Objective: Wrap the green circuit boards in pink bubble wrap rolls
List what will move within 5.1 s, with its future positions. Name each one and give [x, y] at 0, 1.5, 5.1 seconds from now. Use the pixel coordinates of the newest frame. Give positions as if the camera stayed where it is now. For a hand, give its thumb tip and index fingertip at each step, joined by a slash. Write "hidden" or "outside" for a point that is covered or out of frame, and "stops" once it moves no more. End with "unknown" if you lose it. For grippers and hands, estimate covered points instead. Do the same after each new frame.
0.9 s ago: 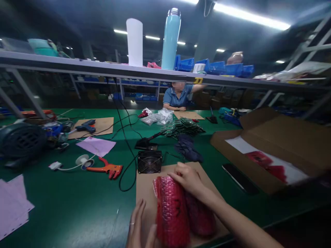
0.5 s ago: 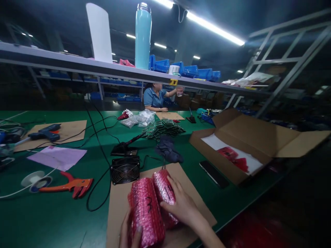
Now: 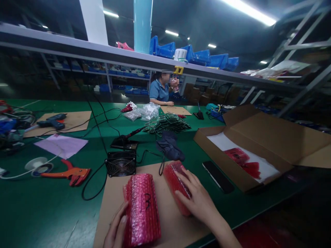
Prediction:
pink bubble wrap roll marked 3: [142, 209] [148, 207] [136, 224]
pink bubble wrap roll marked 14: [179, 185] [203, 181] [203, 181]
left hand: [124, 217]/[128, 203] [133, 212]/[135, 209] [35, 236]/[18, 231]
right hand: [180, 190]/[177, 172] [148, 219]/[146, 187] unknown

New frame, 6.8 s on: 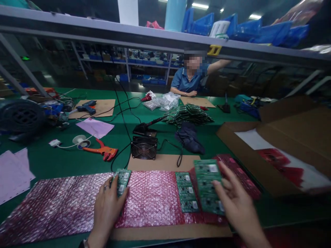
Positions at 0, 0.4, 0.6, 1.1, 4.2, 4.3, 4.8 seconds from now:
pink bubble wrap roll marked 3: [147, 198] [147, 198] [147, 198] [147, 198] [133, 201] [114, 206] [94, 212]
green circuit board: [122, 181] [121, 181] [119, 181] [100, 192] hidden hidden hidden
green circuit board: [122, 183] [121, 182] [120, 182] [101, 193] hidden hidden hidden
green circuit board: [209, 186] [184, 188] [183, 188] [192, 185] [203, 141] stops
left hand: [126, 187]/[117, 175] [124, 185]/[116, 175] [124, 185]/[117, 175] [99, 181]/[104, 181] [84, 200]/[81, 193] [51, 205]/[45, 198] [143, 212]/[141, 190]
right hand: [217, 180]/[220, 164] [182, 185]/[190, 173] [180, 188]/[189, 175] [186, 183]/[190, 174] unknown

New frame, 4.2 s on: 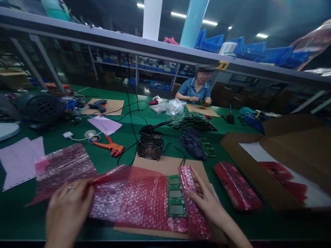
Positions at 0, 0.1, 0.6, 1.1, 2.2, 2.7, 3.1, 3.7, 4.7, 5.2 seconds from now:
pink bubble wrap roll marked 3: [137, 196] [120, 198] [99, 203] [97, 204] [126, 199] [122, 199] stops
green circuit board: hidden hidden hidden hidden [197, 188] [187, 188] [201, 183] [186, 191] [202, 191] [204, 183]
green circuit board: hidden hidden hidden hidden hidden hidden [189, 194] [186, 194] [202, 192] [204, 184]
left hand: [95, 188]/[92, 183] [69, 187]/[62, 182] [145, 209]/[145, 187] [132, 212]/[132, 187] [83, 200]/[93, 188] [76, 200]/[88, 190] [80, 199]/[86, 187] [77, 199]/[85, 188] unknown

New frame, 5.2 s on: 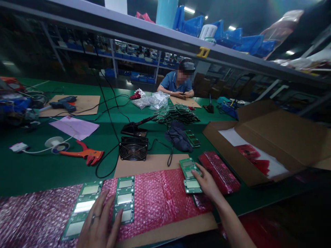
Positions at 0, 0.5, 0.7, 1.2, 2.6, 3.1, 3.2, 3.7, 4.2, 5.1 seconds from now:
pink bubble wrap roll marked 3: [142, 203] [142, 203] [142, 203] [142, 203] [142, 203] [142, 203] [142, 203] [142, 203] [123, 200] [94, 212]
green circuit board: [83, 209] [83, 209] [83, 209] [83, 209] [24, 216] [182, 159] [192, 137] [190, 137] stops
green circuit board: [124, 199] [126, 194] [126, 193] [108, 197] [21, 220] [182, 160] [193, 138] hidden hidden hidden
green circuit board: [191, 175] [190, 137] [190, 138] [191, 138] [191, 138] [191, 138] hidden hidden hidden hidden
green circuit board: [191, 176] [190, 137] [190, 138] hidden hidden hidden hidden hidden hidden hidden
green circuit board: hidden hidden hidden hidden hidden hidden hidden hidden [161, 189] [152, 190]
left hand: [117, 217]/[115, 194] [132, 199]/[123, 186] [129, 199]/[123, 186] [109, 198]/[110, 194] [11, 216]/[8, 213] [151, 195]/[149, 179] [152, 201]/[154, 185] [152, 201]/[156, 195] [103, 212]/[114, 200] [141, 218]/[140, 196]
right hand: [193, 169]/[193, 162] [191, 132]/[192, 129] [193, 131]/[194, 129] [161, 212]/[156, 190] [158, 207]/[156, 187] [186, 161]/[183, 153] [195, 142]/[199, 135] [187, 158]/[190, 148] [182, 178]/[178, 164] [151, 208]/[158, 185]

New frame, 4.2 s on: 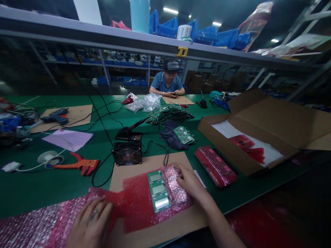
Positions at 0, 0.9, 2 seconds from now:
pink bubble wrap roll marked 3: [122, 207] [90, 224] [93, 224]
green circuit board: [159, 191] [150, 193] [198, 166]
left hand: [100, 222]/[111, 208] [142, 223]/[138, 200] [137, 228]/[133, 205]
right hand: [179, 177]/[174, 163] [150, 212]/[156, 187] [203, 168]/[202, 159]

